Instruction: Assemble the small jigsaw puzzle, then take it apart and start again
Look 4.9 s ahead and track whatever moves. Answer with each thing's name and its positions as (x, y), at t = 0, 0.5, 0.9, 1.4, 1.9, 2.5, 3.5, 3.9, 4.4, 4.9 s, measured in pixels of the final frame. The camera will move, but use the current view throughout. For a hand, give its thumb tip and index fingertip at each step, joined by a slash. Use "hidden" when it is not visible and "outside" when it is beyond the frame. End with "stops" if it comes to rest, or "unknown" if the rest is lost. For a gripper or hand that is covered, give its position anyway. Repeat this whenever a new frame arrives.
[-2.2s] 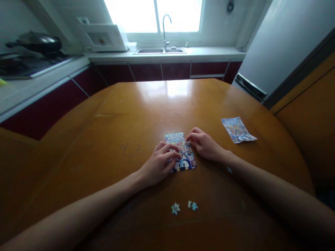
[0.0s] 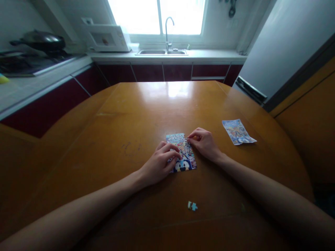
blue and cream jigsaw piece: (193, 206) (193, 206) (193, 206) (193, 206) (193, 206) (188, 191) (186, 137) (186, 137) hidden hidden
right hand: (188, 139)/(188, 140) (192, 139)/(187, 142) (194, 138)/(187, 140) (195, 138)/(188, 139) (195, 208)/(196, 207) (193, 187)/(191, 192) (187, 136)/(186, 137) (188, 136)/(187, 137) (194, 129)/(193, 130) (230, 170)/(228, 171)

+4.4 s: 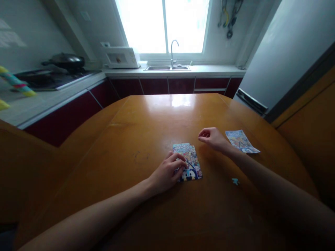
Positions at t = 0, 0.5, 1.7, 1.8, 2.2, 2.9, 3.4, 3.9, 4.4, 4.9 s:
small cartoon jigsaw puzzle: (186, 161) (186, 161) (186, 161) (186, 161) (186, 161) (186, 161) (186, 161) (183, 162) (195, 160) (234, 152)
paper reference picture: (242, 142) (242, 142) (242, 142) (242, 142) (242, 142) (242, 142) (242, 142) (242, 142) (242, 142) (263, 141)
light blue jigsaw piece: (236, 181) (234, 180) (192, 144) (191, 144) (191, 144) hidden hidden hidden hidden hidden
left hand: (183, 166)/(189, 169) (184, 166)/(188, 170) (184, 168)/(189, 170) (184, 168)/(189, 170) (184, 168)/(189, 170) (183, 168)/(189, 170) (178, 159)/(181, 150) (177, 174)/(179, 150) (189, 171)/(189, 153) (232, 162)/(226, 146)
right hand: (199, 139)/(198, 140) (236, 180)/(234, 181) (193, 143)/(192, 144) (193, 143)/(191, 145) (191, 143)/(191, 145) (195, 140)/(192, 142) (202, 138)/(196, 138) (187, 174)/(185, 156) (203, 161)/(198, 150) (257, 148)/(254, 141)

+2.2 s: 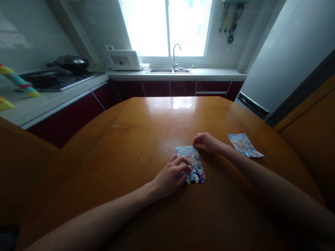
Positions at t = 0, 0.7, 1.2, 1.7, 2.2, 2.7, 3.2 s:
small cartoon jigsaw puzzle: (191, 164) (191, 164) (191, 164) (187, 166) (200, 164) (239, 156) (250, 154)
paper reference picture: (244, 145) (244, 145) (244, 145) (244, 145) (244, 145) (267, 145) (289, 149)
left hand: (188, 171)/(193, 173) (187, 171)/(193, 173) (182, 162)/(186, 153) (181, 178)/(183, 153) (192, 174)/(192, 156) (236, 166)/(230, 149) (234, 152)/(223, 136)
right hand: (195, 146)/(194, 148) (198, 143)/(195, 145) (206, 141)/(200, 140) (191, 177)/(189, 159) (207, 165)/(202, 153) (261, 152)/(258, 144) (265, 145)/(258, 138)

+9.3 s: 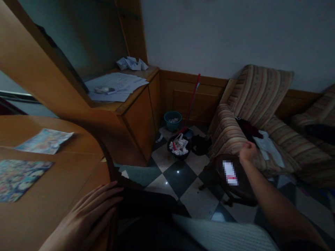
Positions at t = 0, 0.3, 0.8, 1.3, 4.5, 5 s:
paper reference picture: (46, 141) (46, 141) (46, 141) (46, 141) hidden (7, 168)
left hand: (112, 213)/(123, 197) (113, 214)/(123, 198) (115, 214)/(124, 196) (90, 206)/(107, 195) unknown

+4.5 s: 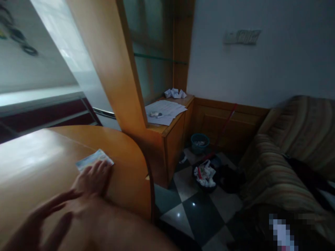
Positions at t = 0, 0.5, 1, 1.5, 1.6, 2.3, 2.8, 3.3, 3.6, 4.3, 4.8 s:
paper reference picture: hidden (94, 165) (62, 194) outside outside outside outside outside outside outside outside

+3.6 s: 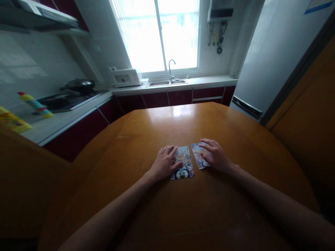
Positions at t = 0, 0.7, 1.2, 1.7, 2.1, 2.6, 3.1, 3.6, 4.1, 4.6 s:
small cartoon jigsaw puzzle: (182, 162) (175, 169) (174, 169) (174, 167) (175, 172) stops
left hand: (182, 163)/(179, 148) (175, 171)/(173, 152) (170, 153)/(171, 155) (170, 151)/(172, 151) (169, 154)/(171, 155) (172, 152)/(172, 153) (173, 154)/(175, 147) (171, 152)/(173, 151) (168, 149)/(172, 144) (168, 150)/(170, 149)
right hand: (202, 154)/(198, 147) (180, 161)/(180, 155) (175, 153)/(174, 154) (175, 151)/(173, 152) (176, 156)/(172, 155) (174, 151)/(176, 154) (175, 150)/(175, 153) (174, 150)/(173, 147) (180, 147)/(174, 143) (175, 155)/(174, 154)

